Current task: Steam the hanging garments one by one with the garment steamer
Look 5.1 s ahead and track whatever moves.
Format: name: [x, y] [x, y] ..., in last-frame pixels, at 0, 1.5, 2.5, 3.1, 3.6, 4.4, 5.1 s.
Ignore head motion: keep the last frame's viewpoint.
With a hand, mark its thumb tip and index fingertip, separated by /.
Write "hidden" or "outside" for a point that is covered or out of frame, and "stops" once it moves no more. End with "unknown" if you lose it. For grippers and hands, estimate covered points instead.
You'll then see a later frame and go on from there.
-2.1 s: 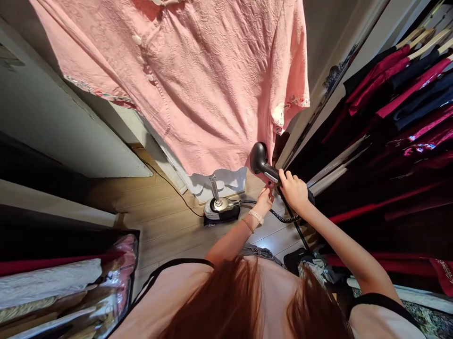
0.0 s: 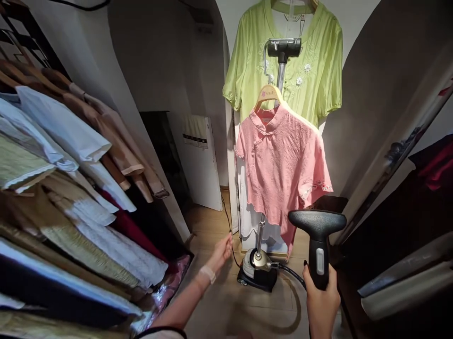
black handheld steamer head: [318, 235] [208, 158] [198, 151] [205, 166] [200, 141] [185, 149] [188, 145]
pink short-sleeved blouse: [280, 165] [212, 147] [200, 148] [201, 147] [197, 145] [198, 141] [197, 140]
right hand: [306, 265]/[318, 265] [212, 183]/[222, 170] [196, 174]/[208, 165] [199, 189]/[211, 186] [199, 168]/[212, 160] [207, 162]/[210, 153] [209, 158]/[213, 153]

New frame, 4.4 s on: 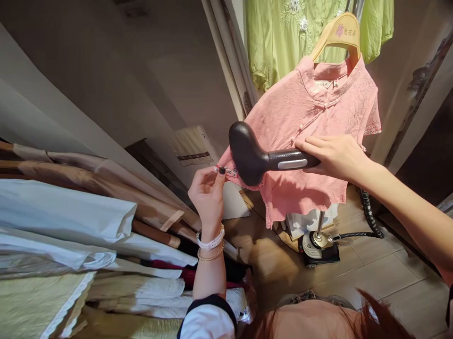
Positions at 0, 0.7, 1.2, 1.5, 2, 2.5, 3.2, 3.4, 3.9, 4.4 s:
black handheld steamer head: [258, 158] [260, 151] [265, 153] [265, 153] [269, 152] [279, 141] [285, 134] [287, 122] [286, 136] [348, 176]
pink short-sleeved blouse: [308, 132] [308, 131] [310, 132] [310, 130] [308, 132] [304, 129] [306, 131] [303, 146] [306, 133] [302, 134]
left hand: [224, 170]/[219, 170] [223, 169]/[219, 168] [224, 170]/[219, 168] [230, 170]/[225, 167] [228, 172]/[221, 168] [221, 175]/[216, 171] [223, 177]/[218, 173] [226, 179]/[220, 174] [229, 182]/[223, 178] [231, 176]/[224, 175]
right hand: [303, 160]/[297, 148] [302, 154]/[299, 146] [307, 160]/[305, 151] [309, 163]/[304, 150] [308, 168]/[304, 151] [309, 161]/[306, 143] [304, 160]/[308, 145] [305, 157]/[310, 143] [307, 167]/[310, 153] [341, 204]/[348, 202]

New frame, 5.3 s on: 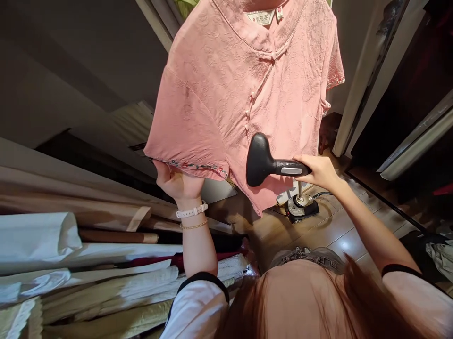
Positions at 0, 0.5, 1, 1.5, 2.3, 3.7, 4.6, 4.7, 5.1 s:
black handheld steamer head: [267, 163] [255, 164] [248, 160] [244, 170] [240, 164] [248, 178] [327, 160] [327, 160] [296, 151]
pink short-sleeved blouse: [255, 104] [251, 101] [250, 96] [247, 100] [249, 95] [258, 96] [278, 97] [273, 100] [254, 106]
left hand: [153, 153]/[172, 143] [150, 156]/[175, 148] [154, 154]/[175, 147] [155, 155]/[168, 147] [152, 156]/[166, 146] [169, 147]/[181, 144] [283, 186]/[281, 189] [280, 187]/[278, 190] [267, 202]/[265, 204]
right hand: [293, 174]/[292, 160] [283, 174]/[281, 158] [274, 172]/[274, 157] [270, 170]/[268, 158] [268, 171]/[265, 159] [271, 188]/[268, 177] [321, 182]/[327, 180] [322, 183]/[329, 180] [300, 176]/[306, 168]

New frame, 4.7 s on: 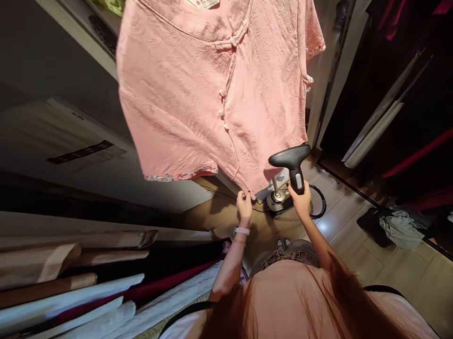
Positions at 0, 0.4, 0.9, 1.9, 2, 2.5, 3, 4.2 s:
black handheld steamer head: [292, 162] [259, 155] [234, 170] [237, 199] [238, 199] [242, 142] [231, 154] [292, 180]
pink short-sleeved blouse: [230, 99] [210, 106] [192, 114] [187, 114] [186, 114] [194, 114] [196, 110] [211, 104]
left hand: [250, 192]/[248, 196] [237, 210]/[236, 212] [232, 227]/[230, 224] [227, 231]/[224, 228] [224, 232]/[222, 229] [222, 230]/[220, 226] [232, 230]/[230, 227] [225, 205]/[222, 209]
right hand: [288, 185]/[295, 181] [264, 181]/[272, 172] [244, 194]/[250, 185] [251, 218]/[253, 211] [252, 219]/[255, 211] [252, 172]/[262, 164] [242, 182]/[251, 175] [292, 203]/[296, 203]

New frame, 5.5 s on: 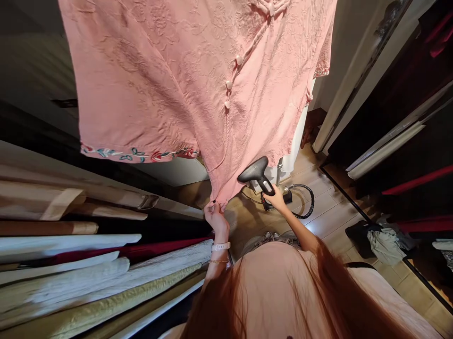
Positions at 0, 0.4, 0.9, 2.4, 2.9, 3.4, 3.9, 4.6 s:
black handheld steamer head: [257, 173] [262, 172] [265, 171] [261, 158] [254, 173] [289, 181] [312, 177] [348, 171]
pink short-sleeved blouse: [219, 85] [218, 89] hidden [220, 95] [217, 97] [224, 89] [248, 83] [252, 83]
right hand: [264, 196]/[267, 193] [268, 195]/[270, 192] [269, 193]/[273, 190] [265, 183]/[268, 180] [261, 195]/[265, 191] [288, 202]/[292, 202] unknown

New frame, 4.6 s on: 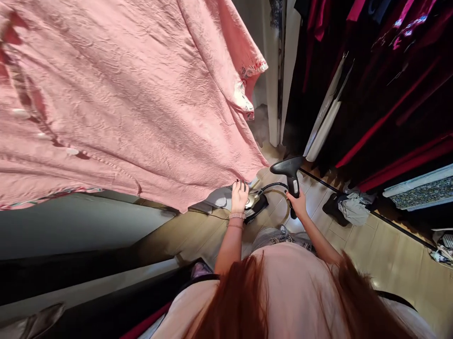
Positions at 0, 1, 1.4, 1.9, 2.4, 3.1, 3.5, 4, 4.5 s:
black handheld steamer head: [289, 170] [225, 182] [235, 173] [234, 175] [231, 184] [225, 188] [230, 194] [280, 195] [332, 197]
pink short-sleeved blouse: [142, 108] [123, 120] [118, 115] [112, 118] [108, 117] [114, 104] [115, 99] [155, 99] [155, 99]
left hand: [239, 182]/[238, 183] [221, 201]/[219, 201] [222, 208]/[221, 208] [221, 210]/[219, 211] [217, 213]/[215, 212] [206, 219]/[204, 217] [208, 218]/[206, 216] [214, 218]/[211, 217] [213, 219]/[212, 216]
right hand: [286, 191]/[290, 191] [235, 206]/[241, 202] [240, 199]/[245, 196] [242, 202]/[247, 197] [240, 202]/[244, 199] [236, 207]/[240, 202] [242, 211]/[246, 205] unknown

